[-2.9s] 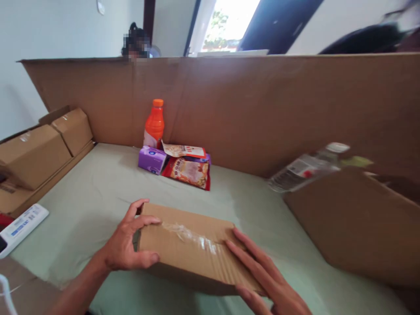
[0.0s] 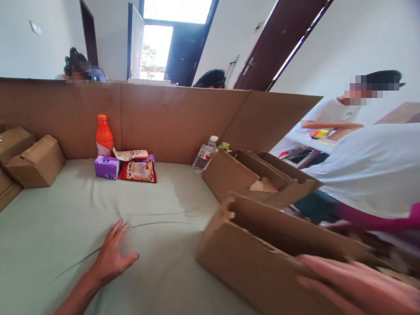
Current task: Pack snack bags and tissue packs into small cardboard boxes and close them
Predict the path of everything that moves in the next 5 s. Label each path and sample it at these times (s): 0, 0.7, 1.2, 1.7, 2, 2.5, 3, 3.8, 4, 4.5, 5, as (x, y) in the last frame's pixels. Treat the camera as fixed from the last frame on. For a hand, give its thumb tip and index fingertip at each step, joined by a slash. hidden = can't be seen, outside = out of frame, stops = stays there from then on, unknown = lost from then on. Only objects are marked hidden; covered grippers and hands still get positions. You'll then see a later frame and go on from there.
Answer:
long taped cardboard box: (269, 258) (138, 230) (133, 214) (129, 229) (129, 229) (129, 229) (129, 229) (129, 229) (132, 231) (141, 230) (144, 228)
red and beige nut bag: (131, 154) (131, 154) (127, 158) (111, 154) (73, 147) (77, 155) (81, 170) (112, 191) (106, 193) (112, 214) (120, 218)
left hand: (132, 252)/(129, 224) (105, 253)/(92, 202) (90, 214)/(98, 204) (61, 205)/(53, 180) (88, 187)/(73, 153) (39, 192)/(43, 182) (58, 194)/(62, 182) (81, 223)/(79, 208) (86, 226)/(90, 223) (89, 223)/(91, 233) (83, 226)/(82, 244)
right hand: (275, 272)/(266, 264) (154, 196)/(152, 197) (136, 160)/(132, 159) unknown

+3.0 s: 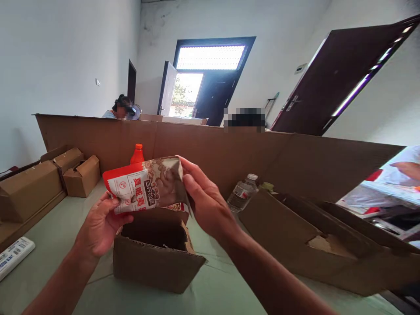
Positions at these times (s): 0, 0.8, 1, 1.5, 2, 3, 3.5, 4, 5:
long taped cardboard box: (156, 252) (156, 252) (159, 255) (168, 257) (169, 252) (162, 251) (164, 248) (164, 247) (134, 234)
red and beige nut bag: (146, 185) (167, 205) (154, 206) (150, 229) (153, 237) (164, 235) (164, 235) (164, 235) hidden
left hand: (121, 199)/(122, 191) (127, 229)/(126, 215) (128, 234)/(130, 232) (129, 232)/(128, 242) (124, 233)/(121, 249) (128, 239)/(129, 227) (133, 245)/(134, 246) (133, 239)/(134, 231) (115, 262)/(114, 234)
right hand: (186, 177)/(167, 162) (175, 200)/(175, 200) (171, 210)/(168, 208) (163, 229)/(163, 231) (182, 242)/(182, 248) (208, 261)/(200, 265) (224, 273)/(216, 247) (196, 266)/(195, 242) (161, 242)/(152, 220)

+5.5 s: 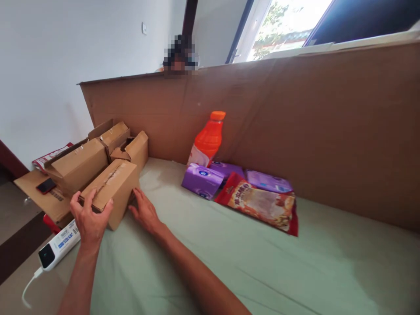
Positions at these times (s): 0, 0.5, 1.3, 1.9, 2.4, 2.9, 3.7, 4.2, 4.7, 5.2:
long taped cardboard box: (113, 191) (106, 185) (111, 181) stops
red-edged snack bag: (259, 204) (259, 204) (259, 204) (259, 204) (259, 204) (259, 204) (252, 245) (245, 288) (303, 305) (303, 305)
left hand: (108, 200)/(97, 190) (99, 193)/(78, 181) outside/(242, 309) outside/(221, 260) outside/(211, 239) outside/(192, 218) outside/(197, 220) outside/(215, 232) outside/(230, 266) (232, 290)/(226, 248)
right hand: (132, 205)/(133, 188) (120, 212)/(121, 198) outside unknown

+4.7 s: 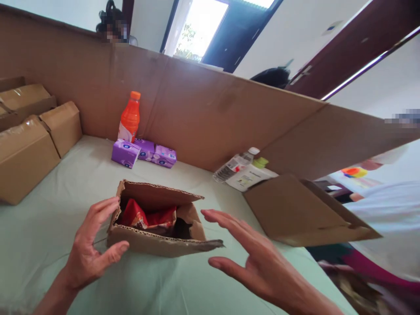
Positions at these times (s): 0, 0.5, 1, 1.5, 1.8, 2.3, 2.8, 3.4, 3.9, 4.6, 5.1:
taped cardboard box: (157, 221) (162, 225) (155, 220) (119, 211) (82, 165) (82, 136) (79, 134) stops
plain cardboard box: (305, 210) (305, 210) (305, 210) (305, 210) hidden hidden hidden (315, 207) (228, 208) (146, 221) (145, 222)
left hand: (122, 238)/(117, 204) (122, 220)/(119, 194) (124, 221)/(131, 201) (100, 244)/(103, 216) (75, 178)/(68, 169) (84, 141)/(76, 135) (90, 179)/(81, 168) (118, 220)/(116, 204) (150, 256)/(144, 215) (101, 250)/(96, 188) unknown
right hand: (209, 253)/(203, 214) (198, 227)/(208, 201) (184, 241)/(179, 217) (152, 208)/(142, 194) (104, 195)/(100, 185) (108, 206)/(102, 201) (106, 204)/(100, 200) (285, 183)/(289, 179) (268, 224)/(256, 220) (194, 185)/(183, 184) (124, 161)/(128, 147)

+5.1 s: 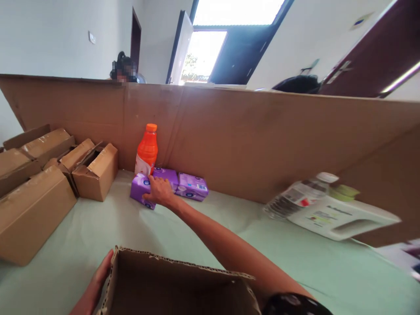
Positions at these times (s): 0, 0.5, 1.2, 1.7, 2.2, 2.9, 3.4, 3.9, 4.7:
plain cardboard box: outside outside outside outside outside outside (121, 295) (54, 225) (46, 234)
purple tissue pack: (144, 191) hidden outside outside stops
right hand: (145, 198)/(149, 180) (335, 295)/(288, 208) outside/(165, 302) outside/(196, 294) outside outside/(215, 314) (174, 254)/(166, 228) (89, 213)/(96, 200) outside

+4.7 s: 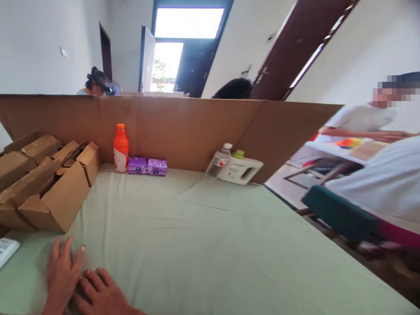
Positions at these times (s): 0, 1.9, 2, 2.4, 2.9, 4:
purple tissue pack: (138, 224) (138, 224) (138, 224) (70, 197) (65, 201) (140, 176)
left hand: (79, 247)/(75, 237) (102, 210)/(98, 205) (101, 210)/(98, 205) (99, 219)/(93, 206) (98, 216)/(90, 205) (98, 217)/(95, 206)

